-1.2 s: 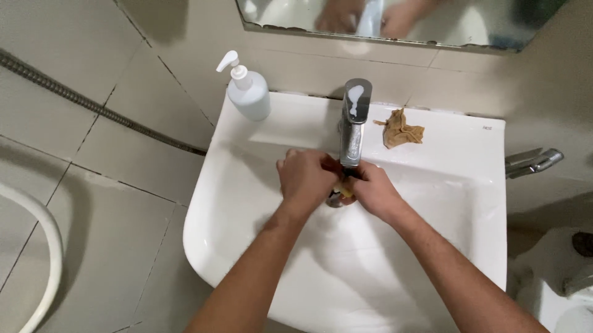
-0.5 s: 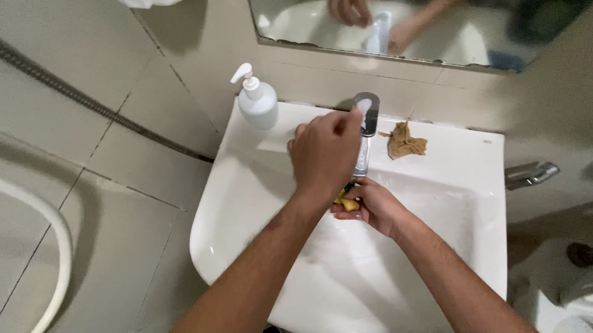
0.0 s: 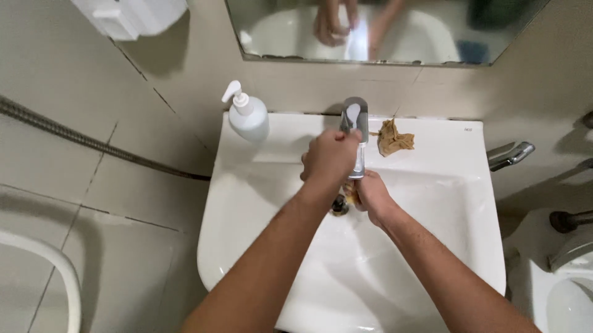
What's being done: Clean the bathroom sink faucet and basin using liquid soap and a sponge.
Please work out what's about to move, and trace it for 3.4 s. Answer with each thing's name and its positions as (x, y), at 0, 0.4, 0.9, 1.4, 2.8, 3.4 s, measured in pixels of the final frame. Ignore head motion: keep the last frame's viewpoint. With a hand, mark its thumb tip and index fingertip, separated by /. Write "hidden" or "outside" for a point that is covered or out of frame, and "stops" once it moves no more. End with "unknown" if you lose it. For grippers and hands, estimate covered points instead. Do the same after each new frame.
yellow and green sponge: (352, 193) (339, 208) (269, 133) (188, 72) (181, 79) (189, 76)
white soap dispenser push button: (114, 23) (114, 23) (127, 28) (141, 33) (125, 25) (135, 41)
left hand: (358, 139)/(350, 146) (351, 147)/(331, 152) (183, 5)/outside (124, 30)/(112, 20) (106, 35)/(103, 39) (129, 38)/(122, 49)
right hand: (350, 174)/(350, 184) (337, 207)/(334, 198) (268, 135)/(269, 126) (202, 65)/(175, 75) (196, 74)/(164, 79) (202, 64)/(175, 66)

